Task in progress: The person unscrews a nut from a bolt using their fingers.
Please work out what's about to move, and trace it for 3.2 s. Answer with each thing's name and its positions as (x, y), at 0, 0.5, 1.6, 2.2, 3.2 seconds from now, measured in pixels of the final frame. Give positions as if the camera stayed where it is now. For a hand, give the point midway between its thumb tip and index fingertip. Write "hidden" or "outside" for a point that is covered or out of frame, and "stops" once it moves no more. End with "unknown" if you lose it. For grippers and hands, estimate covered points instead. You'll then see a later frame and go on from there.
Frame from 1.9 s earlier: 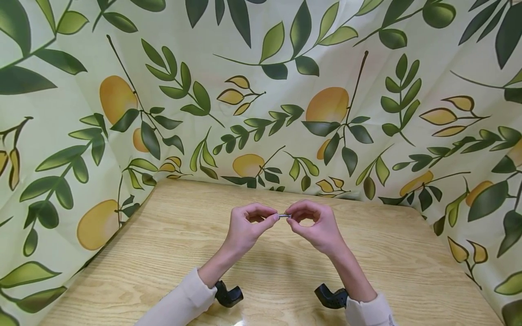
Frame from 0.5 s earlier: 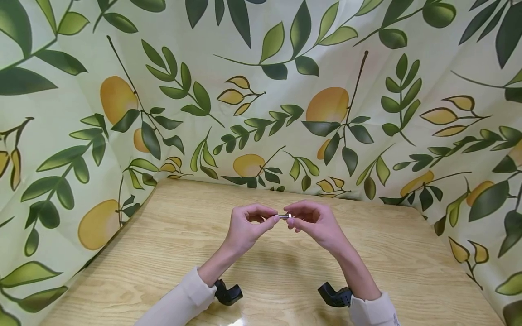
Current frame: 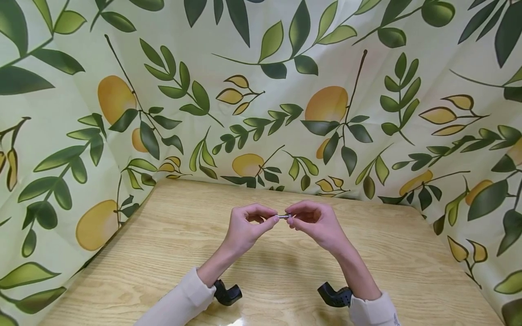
small silver bolt: (282, 216) (282, 217) (269, 208) (260, 208) (258, 211)
small silver nut: (290, 216) (290, 217) (298, 210) (298, 210) (281, 209)
left hand: (280, 218) (279, 218) (268, 208) (260, 208) (257, 212)
right hand: (290, 219) (291, 221) (301, 211) (299, 214) (284, 211)

